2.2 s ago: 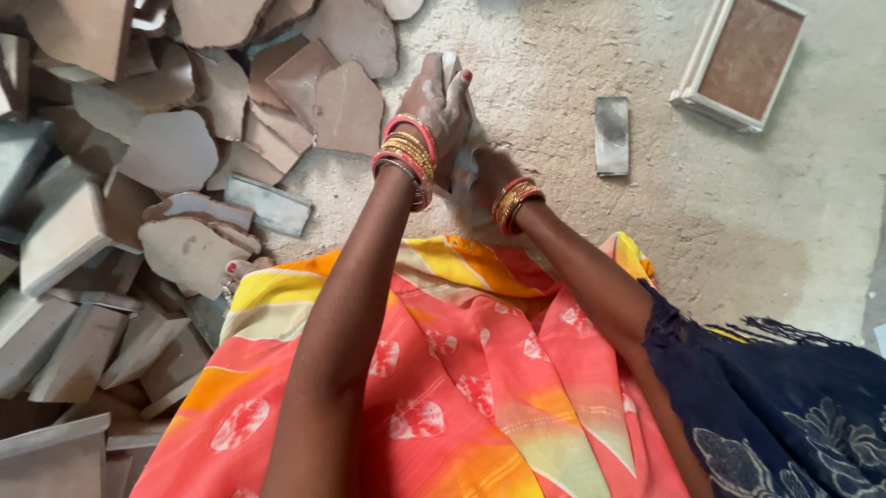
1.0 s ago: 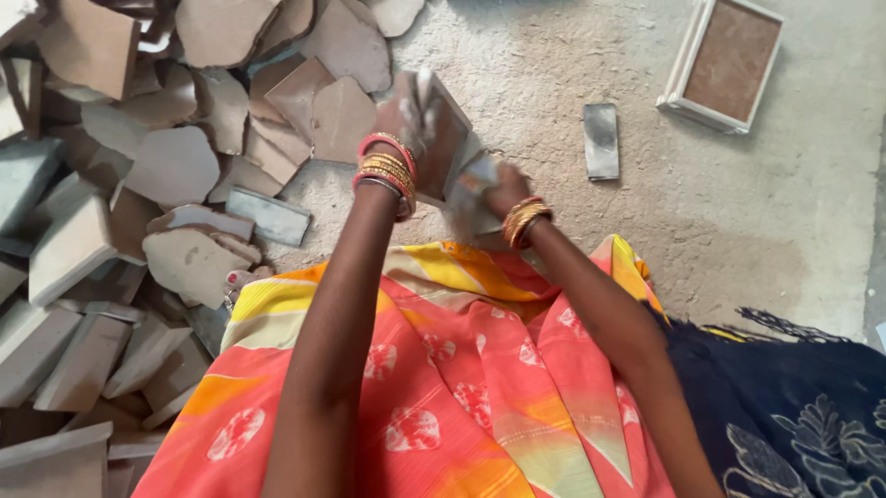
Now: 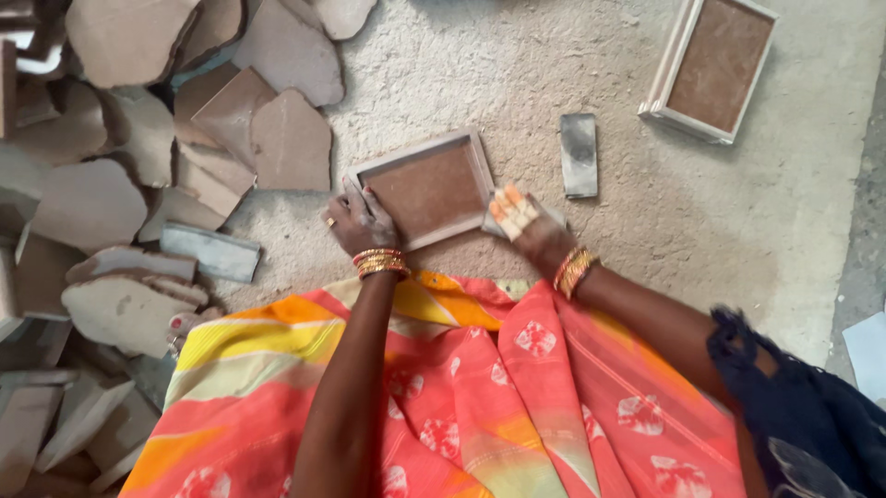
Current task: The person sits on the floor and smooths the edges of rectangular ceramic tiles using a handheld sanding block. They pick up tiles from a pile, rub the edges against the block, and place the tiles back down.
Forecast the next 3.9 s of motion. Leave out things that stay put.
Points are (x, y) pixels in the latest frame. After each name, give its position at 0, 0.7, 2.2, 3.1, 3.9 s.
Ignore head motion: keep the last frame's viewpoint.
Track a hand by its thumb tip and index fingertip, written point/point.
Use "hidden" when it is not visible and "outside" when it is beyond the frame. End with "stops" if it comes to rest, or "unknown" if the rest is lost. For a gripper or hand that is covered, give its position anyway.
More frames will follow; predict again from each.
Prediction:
brown rectangular tile with pale rim: (424, 191) (417, 185) (437, 176) (451, 164) (447, 147)
grey folded sanding pad: (515, 220) (506, 198) (497, 187) (483, 185) (476, 168)
left hand: (365, 183)/(343, 169) (360, 171)/(337, 159) (418, 169)/(405, 179) (447, 180)/(429, 178) (437, 162)/(429, 166)
right hand: (495, 226)/(488, 200) (492, 199)/(473, 169) (487, 201)/(509, 197) (467, 164)/(488, 176) (464, 141)/(491, 164)

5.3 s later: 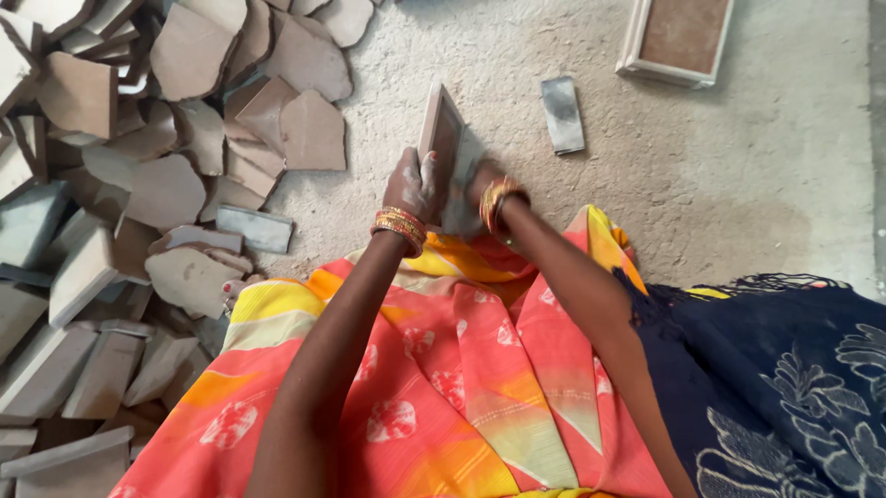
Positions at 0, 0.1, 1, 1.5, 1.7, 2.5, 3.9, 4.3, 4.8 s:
brown rectangular tile with pale rim: (440, 145) (442, 147) (396, 158) (420, 187) (419, 187) (418, 181) (401, 182) (395, 183) (436, 126)
grey folded sanding pad: (465, 177) (469, 220) (458, 198) (456, 196) (453, 195) (449, 190) (447, 190) (450, 225) (468, 139)
left hand: (435, 147)/(421, 158) (435, 146)/(421, 157) (380, 138)/(352, 138) (408, 125)/(394, 136) (413, 137)/(398, 132) (412, 140)/(396, 140) (374, 120)/(371, 101) (353, 121)/(364, 107) (439, 161)/(407, 110)
right hand: (445, 185)/(467, 174) (443, 225)/(465, 194) (442, 179)/(475, 180) (438, 170)/(467, 178) (434, 171)/(462, 180) (434, 166)/(458, 171) (427, 163)/(453, 163) (433, 230)/(448, 197) (448, 123)/(474, 118)

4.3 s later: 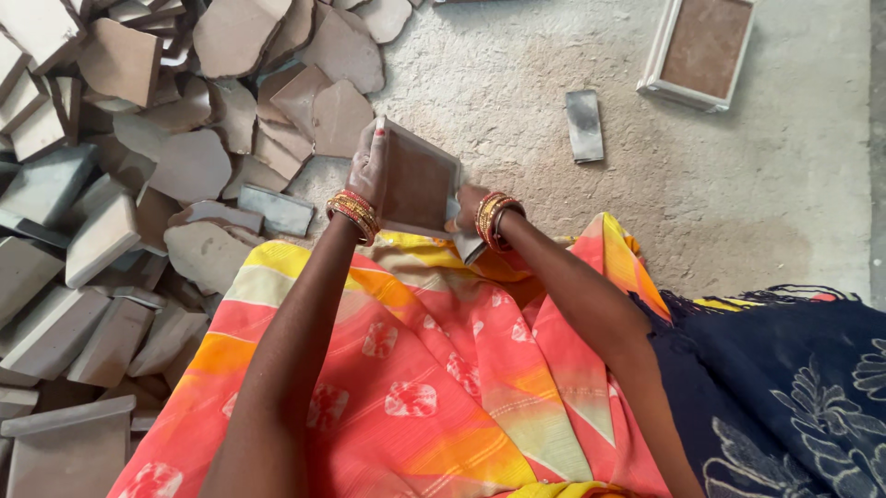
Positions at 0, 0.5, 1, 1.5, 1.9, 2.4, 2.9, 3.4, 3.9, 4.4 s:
brown rectangular tile with pale rim: (417, 180) (463, 128) (452, 157) (458, 154) (462, 152) (462, 149) stops
grey folded sanding pad: (462, 228) (488, 146) (473, 185) (492, 165) (484, 169) (487, 161) (490, 154) (489, 157) (490, 150) (486, 191)
left hand: (384, 116)/(393, 105) (462, 162)/(436, 111) (435, 148)/(427, 148) (451, 147)/(438, 155) (458, 155)/(442, 158) (460, 155)/(445, 160) (462, 156)/(447, 160) (464, 158)/(448, 159) (467, 159)/(450, 159) (465, 166)/(449, 164)
right hand: (446, 232)/(463, 201) (471, 128)/(496, 126) (459, 182)/(477, 174) (474, 138)/(500, 144) (476, 153)/(492, 149) (467, 133)/(497, 140) (490, 132)/(501, 141) (496, 145)/(497, 144) (496, 145)/(497, 146) (465, 209)/(479, 179)

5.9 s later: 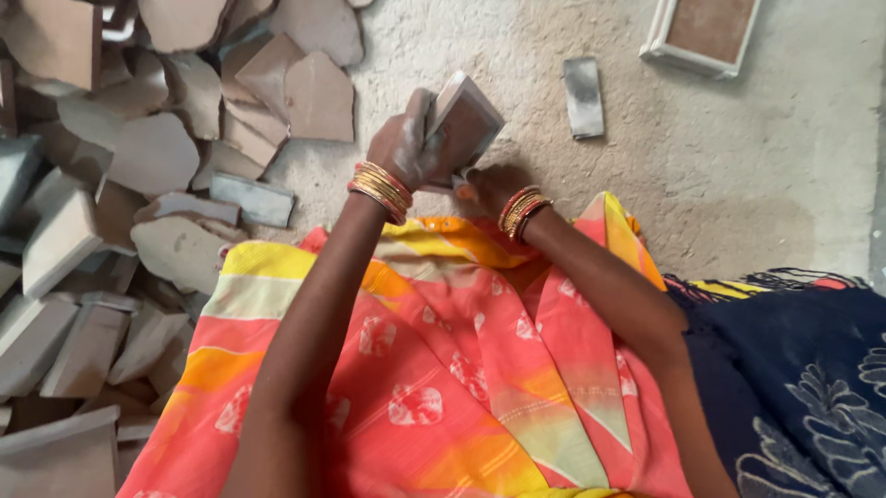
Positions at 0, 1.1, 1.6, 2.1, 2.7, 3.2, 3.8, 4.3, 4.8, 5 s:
brown rectangular tile with pale rim: (457, 131) (435, 134) (443, 125) (479, 91) (498, 102) (509, 100) (471, 110) (483, 111) (496, 114) (492, 127)
grey folded sanding pad: (462, 181) (433, 205) (479, 130) (459, 129) (467, 161) (479, 152) (515, 35) (501, 50) (512, 88) (528, 86)
left hand: (442, 133)/(432, 111) (390, 119)/(401, 92) (426, 115)/(419, 99) (473, 150)/(463, 140) (478, 165)/(473, 151) (483, 165)/(479, 143) (431, 159)/(415, 120) (474, 141)/(481, 106) (483, 157)/(494, 108) (473, 167)/(491, 112)
right hand: (461, 188)/(467, 176) (416, 192)/(405, 187) (474, 95)/(466, 99) (482, 150)/(462, 113) (481, 191)/(479, 156) (491, 169)/(476, 130) (523, 48)/(516, 3) (511, 99)/(502, 48) (542, 138)/(531, 128) (548, 135)/(535, 117)

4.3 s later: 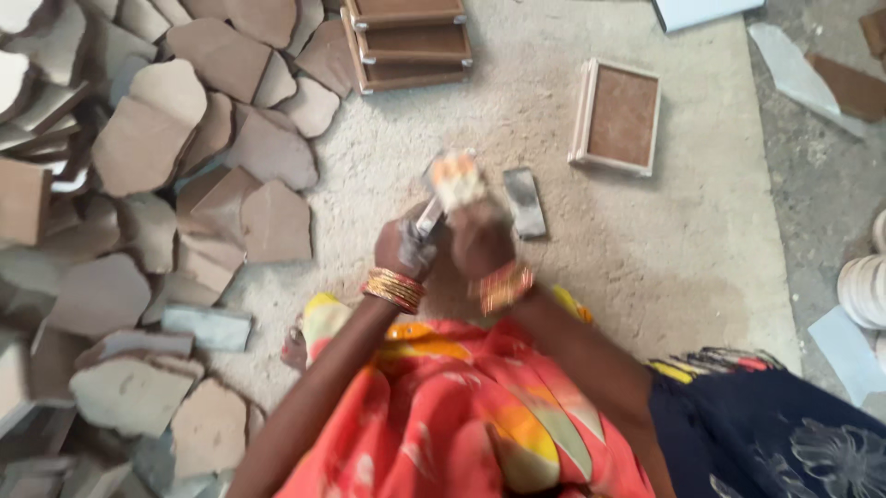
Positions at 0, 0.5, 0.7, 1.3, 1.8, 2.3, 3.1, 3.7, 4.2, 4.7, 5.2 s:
brown rectangular tile with pale rim: (435, 214) (446, 219) (443, 233) (431, 198) (396, 208) (426, 234) (429, 237) (438, 218) (430, 216) (430, 221) (400, 208)
grey folded sanding pad: (443, 173) (458, 196) (472, 194) (467, 163) (421, 159) (455, 188) (414, 223) (396, 260) (387, 255) (385, 261) (362, 244)
left hand: (428, 242)/(433, 210) (438, 259)/(444, 214) (429, 269)/(441, 220) (418, 238)/(421, 214) (392, 242)/(396, 222) (406, 270)/(427, 224) (411, 265)/(415, 246) (416, 277)/(414, 266) (405, 269)/(407, 257) (403, 279)/(404, 273) (379, 266)/(384, 252)
right hand: (457, 212)/(444, 171) (490, 240)/(479, 231) (495, 235)/(482, 219) (472, 206)/(466, 199) (425, 212)/(417, 182) (466, 225)/(455, 228) (465, 273)/(430, 234) (448, 289)/(424, 270) (436, 289)/(418, 283) (430, 299)/(416, 297) (396, 271)/(385, 267)

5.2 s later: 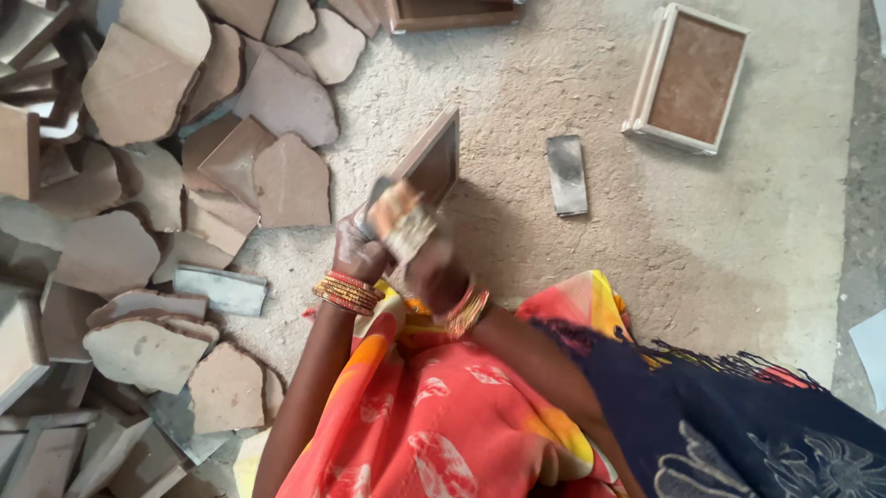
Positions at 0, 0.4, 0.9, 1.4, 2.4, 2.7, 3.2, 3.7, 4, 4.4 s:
brown rectangular tile with pale rim: (426, 169) (414, 185) (426, 193) (454, 157) (431, 168) (415, 189) (398, 196) (436, 170) (415, 184) (420, 204)
grey folded sanding pad: (383, 208) (459, 117) (490, 131) (429, 184) (392, 213) (447, 133) (446, 142) (380, 208) (481, 154) (425, 180)
left hand: (400, 230)/(406, 216) (400, 230)/(407, 214) (398, 226)/(393, 186) (421, 204)/(429, 174) (419, 211)/(412, 199) (403, 210)/(408, 187) (384, 227)/(377, 188) (396, 214)/(393, 204) (376, 214)/(372, 201) (396, 234)/(397, 214)
right hand: (419, 239)/(407, 233) (476, 162)/(467, 154) (518, 170)/(508, 155) (485, 247)/(444, 197) (444, 256)/(422, 240) (476, 173)/(457, 161) (483, 185)/(473, 173) (448, 250)/(412, 219) (500, 190)/(492, 177) (462, 225)/(448, 219)

